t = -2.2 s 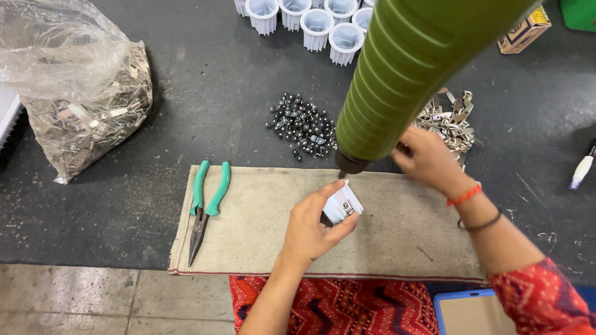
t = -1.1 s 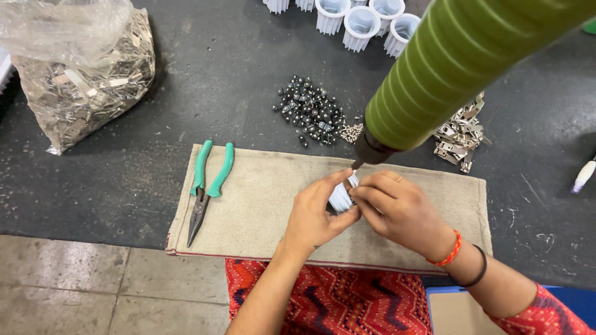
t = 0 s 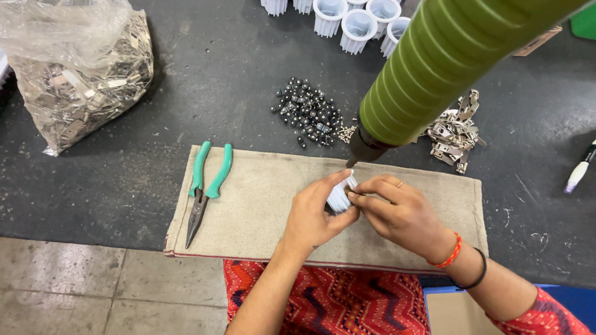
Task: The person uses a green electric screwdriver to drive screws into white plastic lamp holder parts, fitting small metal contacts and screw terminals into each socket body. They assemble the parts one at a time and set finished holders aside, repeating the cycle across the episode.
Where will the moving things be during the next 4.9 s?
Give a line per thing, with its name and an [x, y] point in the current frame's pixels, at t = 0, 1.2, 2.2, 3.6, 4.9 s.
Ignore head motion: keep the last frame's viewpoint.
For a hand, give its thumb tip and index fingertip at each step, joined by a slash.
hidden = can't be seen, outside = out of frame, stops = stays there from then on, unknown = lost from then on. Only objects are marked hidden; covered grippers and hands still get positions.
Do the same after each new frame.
green electric screwdriver: [438, 65] [528, 97] [512, 125] [491, 89] [324, 24]
white plastic lamp holder: [341, 195] [341, 195] [339, 197] [346, 196] [352, 225]
metal contact strip: [349, 191] [347, 194] [347, 196] [353, 196] [364, 217]
left hand: [356, 209]/[347, 170] [357, 205]/[344, 171] [357, 207]/[345, 172] [363, 208]/[350, 169] [367, 241]/[362, 204]
right hand: [365, 208]/[355, 199] [407, 148]/[407, 138] [393, 164]/[403, 152] [378, 154]/[393, 129] [368, 228]/[376, 217]

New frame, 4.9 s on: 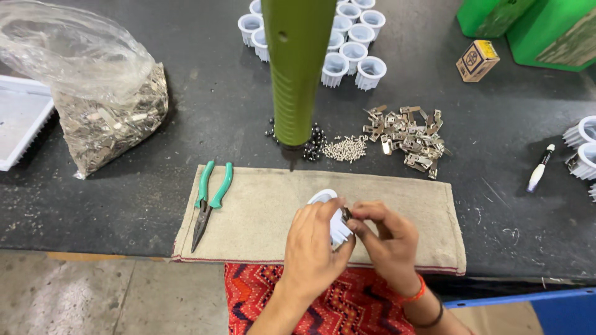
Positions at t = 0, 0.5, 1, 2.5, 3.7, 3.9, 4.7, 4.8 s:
green electric screwdriver: [298, 61] [298, 61] [413, 38] [461, 144] [460, 154] [460, 158] [445, 166] [444, 164]
white plastic lamp holder: [333, 218] [330, 209] [327, 203] stops
metal contact strip: [346, 214] [337, 203] [329, 200] [335, 202] stops
left hand: [349, 234]/[339, 197] [344, 218]/[327, 182] [340, 214]/[322, 181] [346, 208]/[328, 181] stops
right hand: [352, 227]/[358, 216] [376, 183]/[382, 158] [391, 63]/[406, 4] [539, 174]/[439, 132] [510, 192]/[425, 152] [522, 200]/[430, 151] [518, 213]/[420, 158] [507, 212]/[417, 155]

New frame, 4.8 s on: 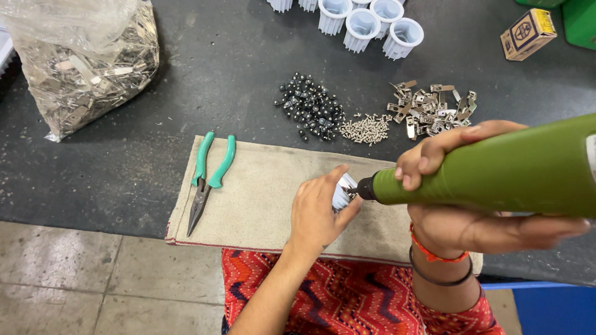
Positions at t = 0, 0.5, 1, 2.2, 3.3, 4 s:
green electric screwdriver: [494, 170] [492, 165] [480, 167] [412, 33] stops
white plastic lamp holder: [343, 193] [343, 192] [346, 191] [339, 193] [353, 184] [336, 187]
metal contact strip: [348, 192] [348, 192] [352, 192] [338, 204] [338, 200] hidden
left hand: [358, 199]/[344, 165] [359, 201]/[345, 166] [361, 201]/[347, 165] [354, 213]/[339, 197] [339, 211]/[338, 209] [325, 213]/[304, 173]
right hand: [579, 247]/[463, 156] [595, 222]/[464, 157] [590, 218]/[478, 148] [417, 190]/[397, 159] [364, 203]/[367, 178] [337, 212]/[349, 177]

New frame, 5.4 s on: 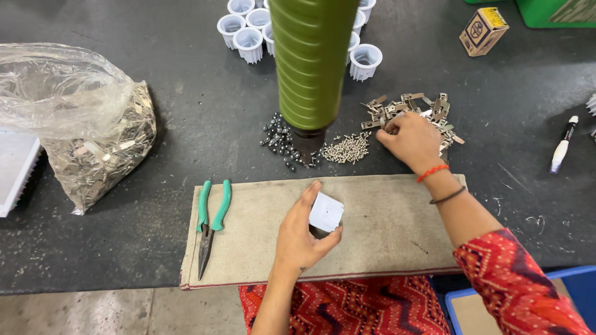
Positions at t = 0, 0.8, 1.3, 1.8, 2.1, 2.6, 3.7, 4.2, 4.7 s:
white plastic lamp holder: [325, 213] [327, 211] [325, 213] [325, 212] [325, 211] [323, 212] [327, 213] [324, 215] [337, 214]
metal contact strip: hidden [363, 201] [329, 202] [330, 205] [326, 204] [328, 209] [328, 217] [322, 217] [340, 218]
left hand: [338, 229]/[316, 182] [341, 226]/[313, 183] [339, 228]/[317, 184] [340, 228]/[320, 181] [341, 219]/[318, 181] [335, 221]/[331, 188] [339, 223]/[322, 190] [333, 230]/[327, 194] [349, 225]/[339, 190]
right hand: [377, 129]/[386, 128] [370, 209]/[371, 198] [335, 217]/[338, 203] [334, 218]/[342, 210] [334, 217]/[339, 211] [330, 217]/[335, 210] [348, 221]/[342, 213] [354, 218]/[348, 210] [357, 165]/[359, 150]

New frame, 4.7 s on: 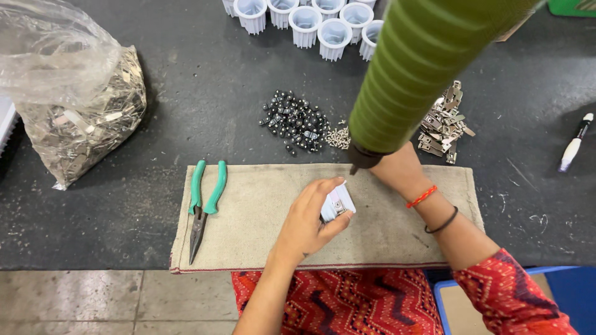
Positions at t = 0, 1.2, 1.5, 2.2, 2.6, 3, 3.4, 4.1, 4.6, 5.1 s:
green electric screwdriver: [424, 65] [424, 65] [424, 65] [424, 65] [408, 51] [504, 141] [496, 164] [493, 165] [490, 177] [476, 114]
metal contact strip: [339, 207] [340, 194] [341, 194] [345, 201] [344, 200] [347, 199] stops
left hand: [348, 214]/[340, 178] [351, 215]/[343, 178] [351, 214]/[344, 178] [353, 212]/[345, 175] [355, 207]/[343, 178] [358, 205]/[345, 175] [359, 204]/[346, 174] [361, 206]/[347, 175] [363, 206]/[348, 175] [365, 209]/[349, 173]
right hand: [360, 152]/[362, 136] [355, 212]/[347, 202] [351, 207]/[350, 199] [355, 190]/[356, 185] [353, 97]/[368, 57] [456, 160]/[442, 148] [464, 185]/[444, 163] [431, 179]/[428, 162] [415, 178]/[423, 165] [404, 160]/[400, 131]

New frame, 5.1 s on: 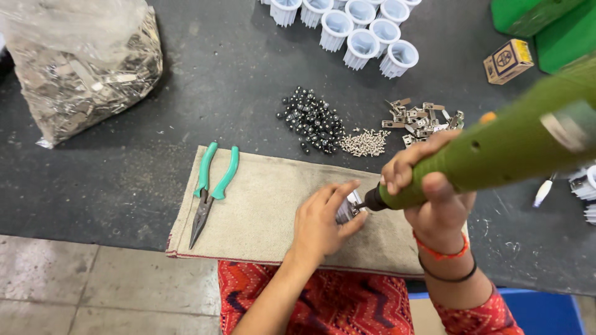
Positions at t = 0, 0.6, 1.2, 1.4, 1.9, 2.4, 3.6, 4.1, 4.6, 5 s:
green electric screwdriver: [494, 149] [573, 101] [573, 101] [573, 101] [573, 101] [492, 60] [516, 165] [492, 169] [485, 175] [483, 170]
white plastic lamp holder: [348, 207] [347, 230] [358, 244] [357, 241] [328, 201] [329, 203] [340, 201] stops
metal contact strip: [354, 207] [351, 221] [364, 233] [364, 233] [333, 198] [332, 198] [345, 200] stops
left hand: [364, 218]/[356, 182] [370, 240]/[335, 192] [374, 251]/[370, 212] [371, 254]/[363, 210] [343, 211]/[324, 177] [346, 215]/[326, 178] [356, 211]/[340, 175] stops
right hand: [436, 180]/[429, 152] [435, 205]/[452, 187] [370, 243]/[397, 237] [367, 245]/[396, 245] [455, 125]/[473, 61] outside/[472, 51] outside/[532, 143] [588, 221]/[482, 155] [578, 231]/[480, 163] [580, 212]/[472, 153]

